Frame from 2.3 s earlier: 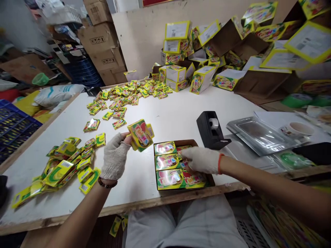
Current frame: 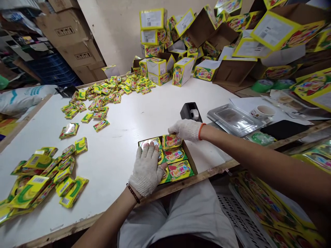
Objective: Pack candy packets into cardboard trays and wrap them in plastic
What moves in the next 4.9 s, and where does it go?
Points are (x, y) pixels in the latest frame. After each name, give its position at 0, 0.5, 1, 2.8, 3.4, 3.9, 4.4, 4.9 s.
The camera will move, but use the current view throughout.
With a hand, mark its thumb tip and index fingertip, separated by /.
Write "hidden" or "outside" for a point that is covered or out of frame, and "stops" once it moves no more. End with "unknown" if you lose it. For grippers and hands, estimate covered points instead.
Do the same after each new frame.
stack of yellow candy packets: (73, 192) (73, 192) (73, 192) (60, 189) (105, 164) (148, 146) hidden hidden
yellow candy packet: hidden hidden hidden hidden (63, 169) (63, 169) (63, 169) (82, 163)
yellow candy packet: hidden hidden hidden hidden (63, 186) (63, 186) (63, 186) (73, 177)
left hand: (164, 162)/(159, 148) (163, 164)/(158, 149) (87, 156)/(83, 153) (92, 176)/(88, 175) (102, 167)/(107, 163) (146, 149)/(151, 147) (90, 168)/(84, 170) (66, 182)/(68, 184)
right hand: (178, 137)/(172, 137) (170, 139)/(168, 140) unknown

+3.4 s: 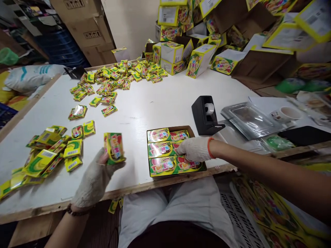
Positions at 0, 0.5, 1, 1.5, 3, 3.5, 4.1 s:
stack of yellow candy packets: (115, 147) (162, 135) hidden hidden hidden hidden hidden
yellow candy packet: (73, 148) (73, 148) (73, 148) (91, 145) (96, 141) stops
yellow candy packet: (73, 163) (73, 163) (73, 163) (82, 157) (179, 134) hidden hidden
left hand: (113, 150)/(116, 147) (160, 137)/(162, 137) (99, 150)/(93, 151) (76, 160)/(77, 163) (177, 159)/(170, 143) (166, 158)/(164, 144) (161, 143)/(163, 136)
right hand: (188, 159)/(182, 158) (179, 152)/(176, 148) (187, 141)/(175, 142) (182, 141)/(177, 140) (179, 129)/(176, 130) (181, 135)/(176, 131) (186, 139)/(181, 134)

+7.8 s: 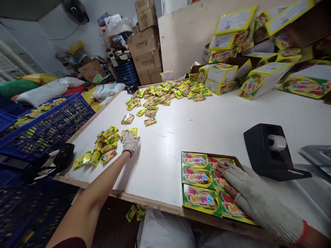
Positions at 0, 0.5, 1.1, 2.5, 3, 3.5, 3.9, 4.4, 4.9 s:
clear plastic cover: outside outside outside outside outside outside (285, 168) (207, 176) (213, 184)
yellow candy packet: (133, 132) (170, 135) (222, 161) hidden hidden hidden hidden hidden hidden
left hand: (140, 138)/(135, 133) (166, 133)/(169, 136) (207, 154)/(205, 155) (217, 162)/(212, 159) (217, 163)/(212, 159) (217, 163)/(213, 159) (213, 142)/(193, 107) (192, 145)/(187, 150) (185, 153)/(187, 158)
right hand: (225, 184)/(214, 172) (232, 161)/(226, 142) (220, 155)/(214, 158) outside unknown

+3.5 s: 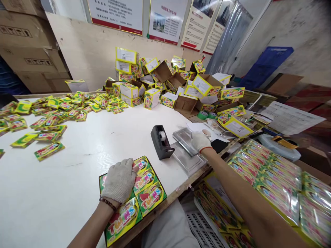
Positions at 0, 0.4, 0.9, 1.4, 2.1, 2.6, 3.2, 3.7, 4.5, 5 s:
cardboard tray of candy packets: (132, 196) (132, 196) (132, 196) (132, 196) (132, 196) (132, 196) (132, 196) (132, 196) (135, 189) (129, 160)
clear plastic cover: (187, 141) (142, 162) (127, 185) (134, 189) (133, 191) (134, 191) (134, 191) (134, 191) (133, 187) (128, 158)
left hand: (134, 167)/(132, 164) (106, 159)/(87, 125) (109, 161)/(106, 169) (104, 174)/(108, 177) (157, 180)/(152, 163) (157, 182)/(152, 165) (158, 181)/(152, 165) (156, 176)/(151, 166) (127, 229)/(144, 207) (135, 182)/(142, 168)
right hand: (187, 137)/(189, 136) (154, 142)/(159, 140) (134, 148)/(137, 151) (139, 157)/(143, 160) (163, 194)/(154, 188) (168, 144)/(168, 148) (172, 160)/(176, 165) (156, 174)/(160, 171) (173, 147)/(172, 150) (172, 154)/(173, 158)

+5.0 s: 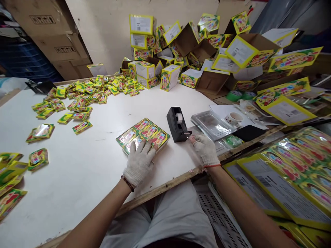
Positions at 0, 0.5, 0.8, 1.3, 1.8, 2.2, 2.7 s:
left hand: (149, 159)/(156, 147) (146, 161)/(151, 157) (146, 160)/(150, 157) (155, 154)/(152, 154) (126, 143)/(127, 138) (131, 170)/(137, 160) (145, 163)/(148, 156)
right hand: (188, 136)/(189, 141) (175, 148)/(179, 154) (155, 154)/(162, 160) (154, 159)/(159, 160) (154, 135)/(157, 137) (186, 126)/(186, 126) (193, 131)/(190, 133)

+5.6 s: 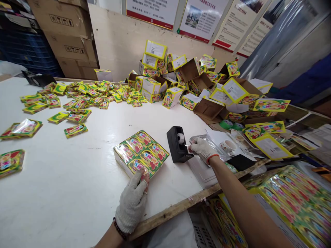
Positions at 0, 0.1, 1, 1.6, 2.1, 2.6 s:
left hand: (142, 186)/(148, 177) (142, 186)/(148, 177) (146, 184)/(149, 177) (145, 182)/(147, 180) (141, 188)/(150, 172) (149, 177)/(148, 174)

